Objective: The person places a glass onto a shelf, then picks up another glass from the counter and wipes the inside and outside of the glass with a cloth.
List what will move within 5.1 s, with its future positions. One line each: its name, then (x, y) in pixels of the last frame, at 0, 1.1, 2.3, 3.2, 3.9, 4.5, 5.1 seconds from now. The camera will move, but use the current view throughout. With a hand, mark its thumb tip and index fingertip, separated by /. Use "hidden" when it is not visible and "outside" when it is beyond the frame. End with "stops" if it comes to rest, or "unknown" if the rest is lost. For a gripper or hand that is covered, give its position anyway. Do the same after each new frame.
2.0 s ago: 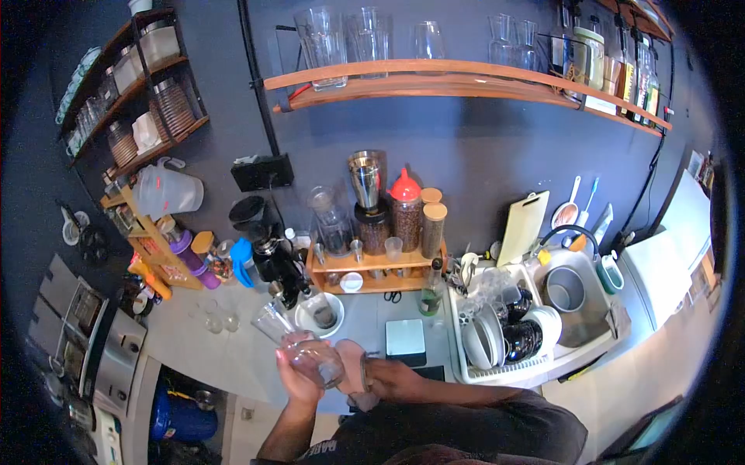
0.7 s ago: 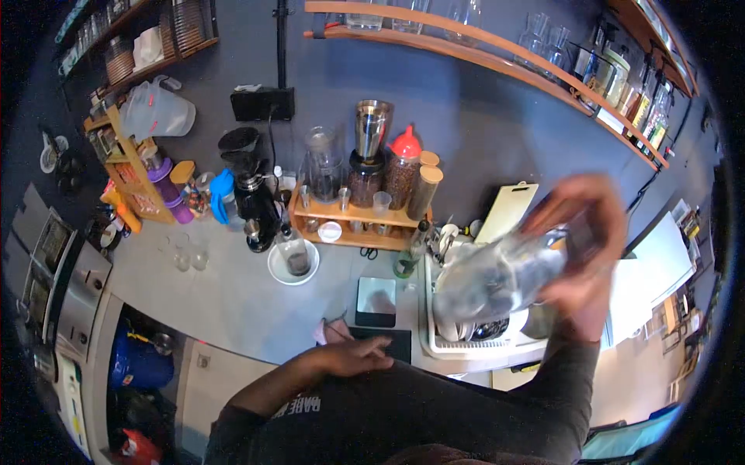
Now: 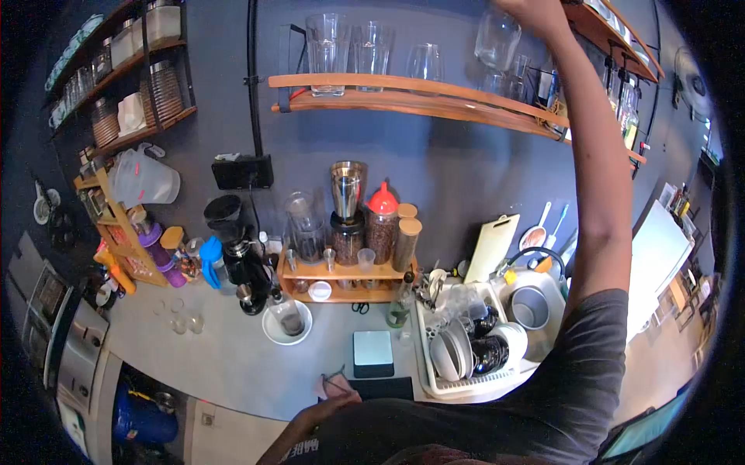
clear glass carafe: (498, 37) (471, 67) (467, 67) (466, 67) hidden hidden hidden
pink cloth: (335, 386) (333, 387) (340, 389) (336, 392) (346, 395) (276, 399) (276, 367)
left hand: (355, 395)/(363, 412) (352, 385)/(362, 401) (346, 398)/(331, 392) (324, 398)/(320, 393) (337, 398)/(329, 384) (206, 337)/(192, 336) (197, 316)/(176, 315)
right hand: outside (456, 58)/(479, 39) (476, 78)/(483, 32) (482, 75)/(487, 72) (347, 406)/(340, 379) (273, 384)/(269, 381) (284, 374)/(281, 364)

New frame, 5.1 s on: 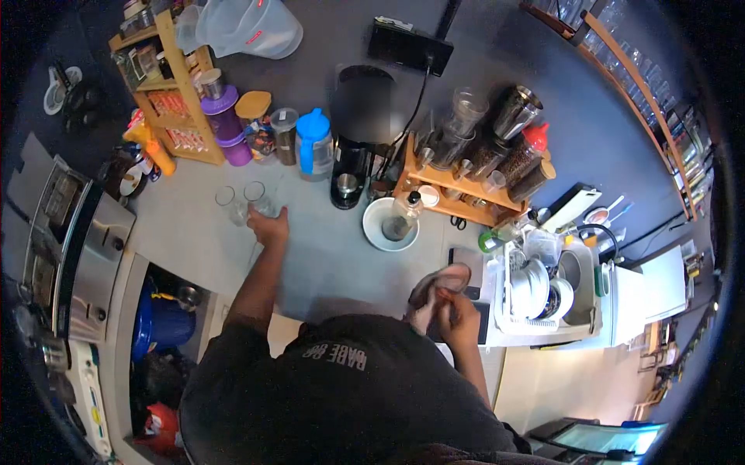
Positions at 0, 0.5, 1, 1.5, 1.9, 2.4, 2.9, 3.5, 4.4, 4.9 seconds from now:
clear glass carafe: (260, 201) (276, 213) (352, 291) (354, 297) (376, 300) (354, 322) (332, 287) (385, 333) (378, 324) (400, 311)
pink cloth: (435, 293) (394, 304) (368, 301) (369, 329) (395, 304) (397, 283) (352, 323) (357, 315) (420, 300) (455, 310)
left hand: (284, 209)/(251, 207) (287, 221)/(266, 212) (352, 325)/(362, 283) (370, 325)/(348, 293) (389, 347)/(385, 300) (368, 347)/(378, 318) (357, 324)/(356, 288) (371, 378)/(392, 343) (379, 374)/(392, 313) (404, 343)/(396, 302)
right hand: (445, 302)/(445, 290) (428, 302)/(423, 289) (385, 306)/(401, 299) (364, 321)/(367, 302) (383, 332)/(398, 273) (376, 306)/(403, 246) (356, 346)/(359, 303) (374, 372)/(363, 302) (407, 344)/(405, 308) (442, 327)/(439, 300)

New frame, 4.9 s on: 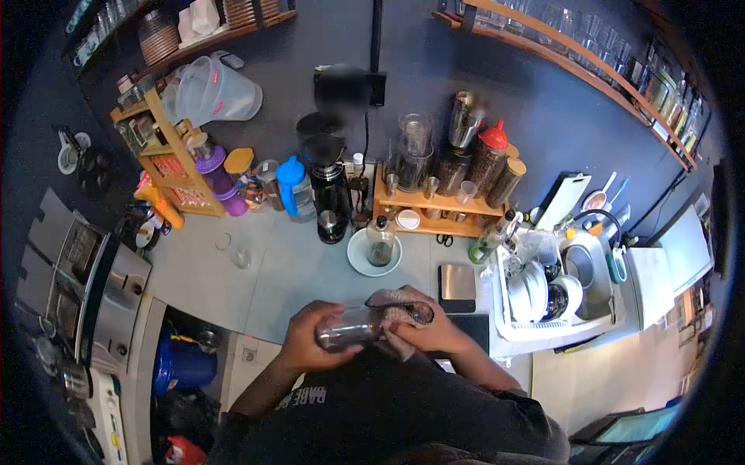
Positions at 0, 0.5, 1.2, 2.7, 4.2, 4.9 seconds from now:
clear glass carafe: (367, 324) (364, 314) (417, 309) (367, 298) (421, 330) (390, 351)
pink cloth: (398, 314) (388, 305) (433, 342) (414, 319) (458, 336) (417, 329)
left hand: (356, 347)/(341, 308) (377, 325)/(362, 304) (406, 374)/(415, 339) (373, 330)/(384, 304) (419, 357)/(429, 324) (380, 370)/(392, 340)
right hand: (385, 330)/(382, 305) (400, 325)/(395, 301) (468, 306)/(430, 305) (436, 385)/(411, 354) (505, 358)/(465, 353) (395, 350)/(383, 328)

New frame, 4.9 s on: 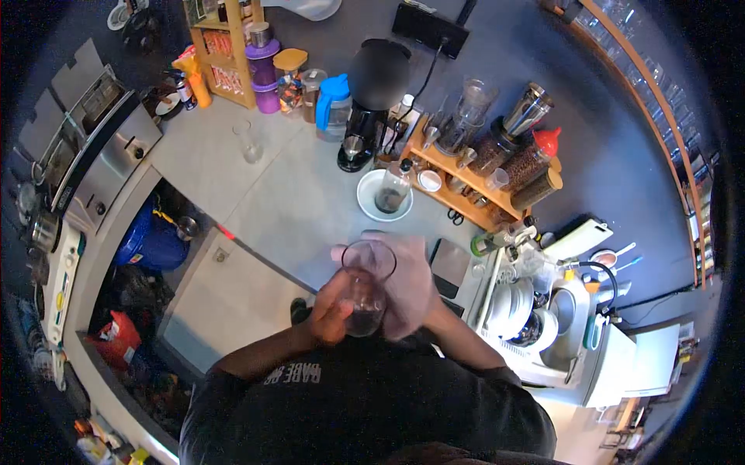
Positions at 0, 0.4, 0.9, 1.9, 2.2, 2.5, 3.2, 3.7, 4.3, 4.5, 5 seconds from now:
clear glass carafe: (365, 288) (339, 280) (228, 267) (220, 258) (223, 242) (227, 255) (227, 239) (245, 242) (314, 241) (341, 260) (369, 246)
pink cloth: (402, 279) (330, 265) (191, 246) (267, 274) (270, 255) (280, 258) (275, 264) (300, 267) (383, 266) (372, 266) (408, 246)
left hand: (346, 303)/(373, 277) (319, 319)/(329, 280) (242, 311)/(256, 264) (216, 251)/(226, 250) (203, 229)/(212, 205) (202, 252)/(190, 196) (206, 221)/(206, 178) (221, 231)/(228, 198) (288, 230)/(293, 199) (341, 265)/(349, 229) (359, 248)/(352, 217)
right hand: (371, 291)/(367, 262) (308, 286)/(314, 255) (180, 256)/(185, 212) (234, 260)/(239, 247) (239, 255)/(242, 257) (257, 264)/(258, 256) (251, 262)/(249, 252) (281, 268)/(284, 252) (345, 304)/(339, 272) (352, 306)/(349, 267) (408, 280)/(405, 262)

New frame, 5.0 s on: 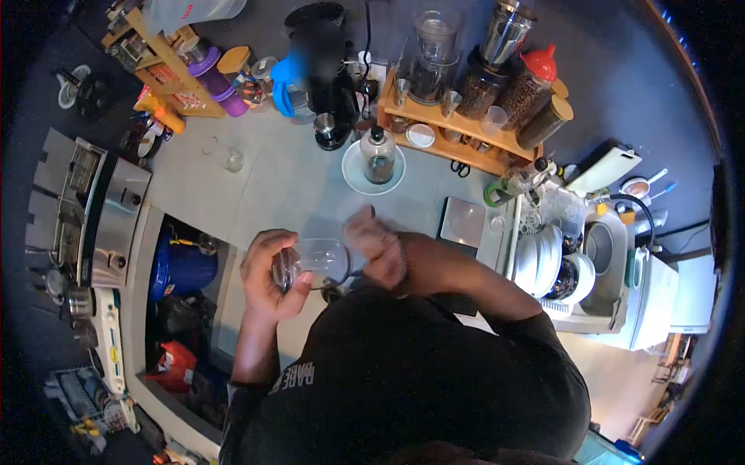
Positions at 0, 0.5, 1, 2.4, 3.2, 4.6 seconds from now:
clear glass carafe: (324, 263) (336, 294) (342, 311) (356, 341) (181, 282) (208, 284)
pink cloth: (376, 246) (377, 291) (360, 309) (379, 310) (254, 326) (216, 331)
left hand: (309, 271)/(292, 240) (330, 303)/(318, 269) (340, 346)/(364, 308) (352, 372)/(370, 333) (188, 343)/(211, 278) (219, 314)/(226, 284)
right hand: (380, 288)/(377, 264) (369, 314)/(358, 292) (377, 307)/(366, 285) (389, 331)/(384, 312) (248, 386)/(242, 352) (207, 342)/(202, 301)

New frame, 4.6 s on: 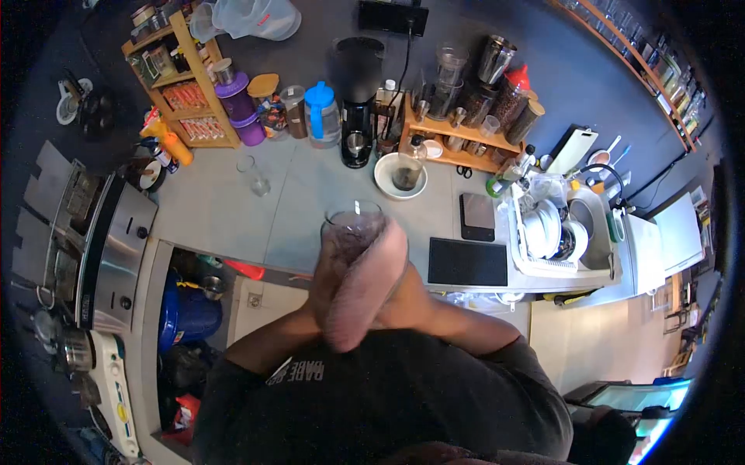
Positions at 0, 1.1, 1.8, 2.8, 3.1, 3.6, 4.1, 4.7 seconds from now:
clear glass carafe: (353, 238) (435, 239) (436, 226) (383, 452) outside outside outside outside
pink cloth: (368, 285) (462, 256) (465, 245) outside outside outside outside outside
left hand: (361, 271)/(365, 240) (443, 221)/(416, 189) (462, 275)/(446, 255) (416, 441)/(397, 430) outside outside outside/(249, 459) outside
right hand: (353, 305)/(348, 257) (470, 286)/(439, 263) (450, 264)/(434, 228) outside outside outside outside outside

